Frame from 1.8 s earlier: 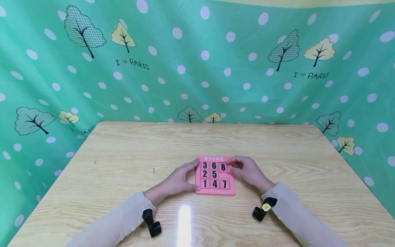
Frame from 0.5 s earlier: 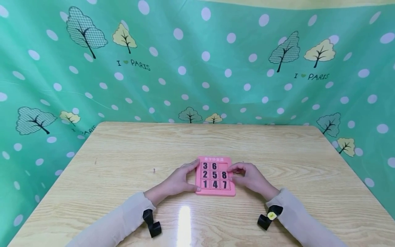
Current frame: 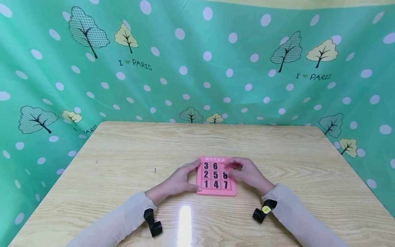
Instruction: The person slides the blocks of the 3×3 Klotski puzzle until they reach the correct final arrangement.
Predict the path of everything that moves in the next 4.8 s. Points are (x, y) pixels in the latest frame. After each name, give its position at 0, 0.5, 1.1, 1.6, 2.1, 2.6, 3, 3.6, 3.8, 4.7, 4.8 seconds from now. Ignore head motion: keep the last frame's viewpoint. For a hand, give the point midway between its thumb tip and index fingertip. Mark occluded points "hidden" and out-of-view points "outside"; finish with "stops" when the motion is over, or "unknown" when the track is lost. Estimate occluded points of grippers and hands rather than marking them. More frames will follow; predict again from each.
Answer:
pink number 6 tile: (215, 166) (215, 166) (215, 166) (216, 166) (216, 166) (219, 166) (225, 166) stops
right hand: (224, 170) (216, 165) (211, 165) (209, 166) (209, 166) (213, 167) (218, 167) (217, 166) (214, 165) (201, 165) (201, 165)

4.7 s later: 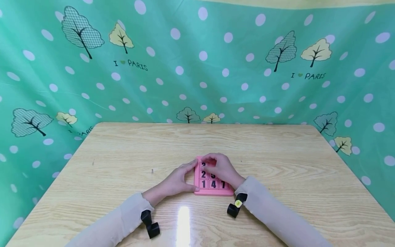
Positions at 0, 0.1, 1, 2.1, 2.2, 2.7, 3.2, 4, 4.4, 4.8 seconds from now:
pink number 3 tile: (204, 165) (203, 165) (204, 165) (205, 166) (207, 166) (210, 165) stops
right hand: (199, 165) (198, 165) (197, 165) (198, 166) (199, 166) (203, 166) (206, 166) (206, 167) (205, 171) (205, 174)

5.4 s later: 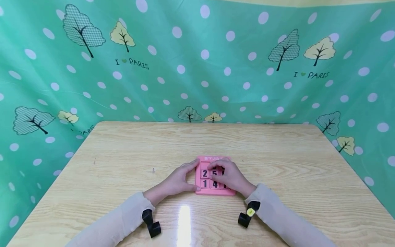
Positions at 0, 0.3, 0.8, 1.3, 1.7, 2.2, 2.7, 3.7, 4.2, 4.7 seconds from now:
pink number 2 tile: (205, 173) (205, 172) (205, 168) stops
right hand: (206, 174) (206, 173) (205, 169) (206, 166) (207, 167) (208, 176) (207, 184) (206, 185) (207, 185) (206, 179)

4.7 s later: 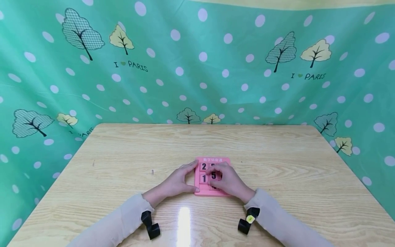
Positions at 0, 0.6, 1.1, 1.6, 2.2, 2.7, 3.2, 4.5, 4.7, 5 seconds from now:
right hand: (204, 180) (204, 177) (204, 177) (208, 183) (216, 184) (217, 187) (218, 187) (216, 187) stops

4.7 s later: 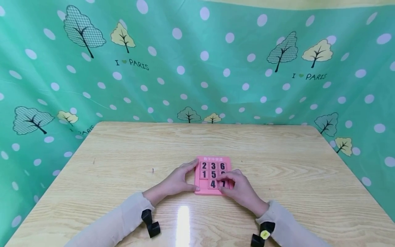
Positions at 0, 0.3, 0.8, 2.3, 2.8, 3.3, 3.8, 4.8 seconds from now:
pink number 4 tile: (213, 184) (211, 184) (208, 184) (204, 184) stops
pink number 7 tile: (224, 184) (224, 184) (224, 184) (224, 184) (223, 185) (223, 185) (219, 184) (214, 184)
right hand: (216, 187) (214, 187) (211, 186) (222, 187) (229, 188) (227, 187) (224, 187) (218, 187)

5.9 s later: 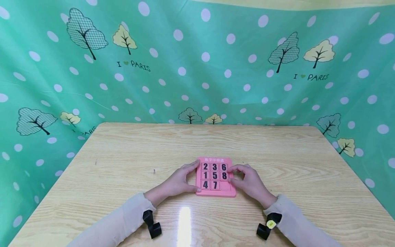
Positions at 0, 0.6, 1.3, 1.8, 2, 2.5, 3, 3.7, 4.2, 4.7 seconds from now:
pink number 8 tile: (225, 176) (224, 177) (225, 182) (225, 184) stops
right hand: (226, 178) (227, 179) (227, 185) (228, 187) (227, 188) (227, 187) (226, 175) (224, 169) (224, 169) (224, 173)

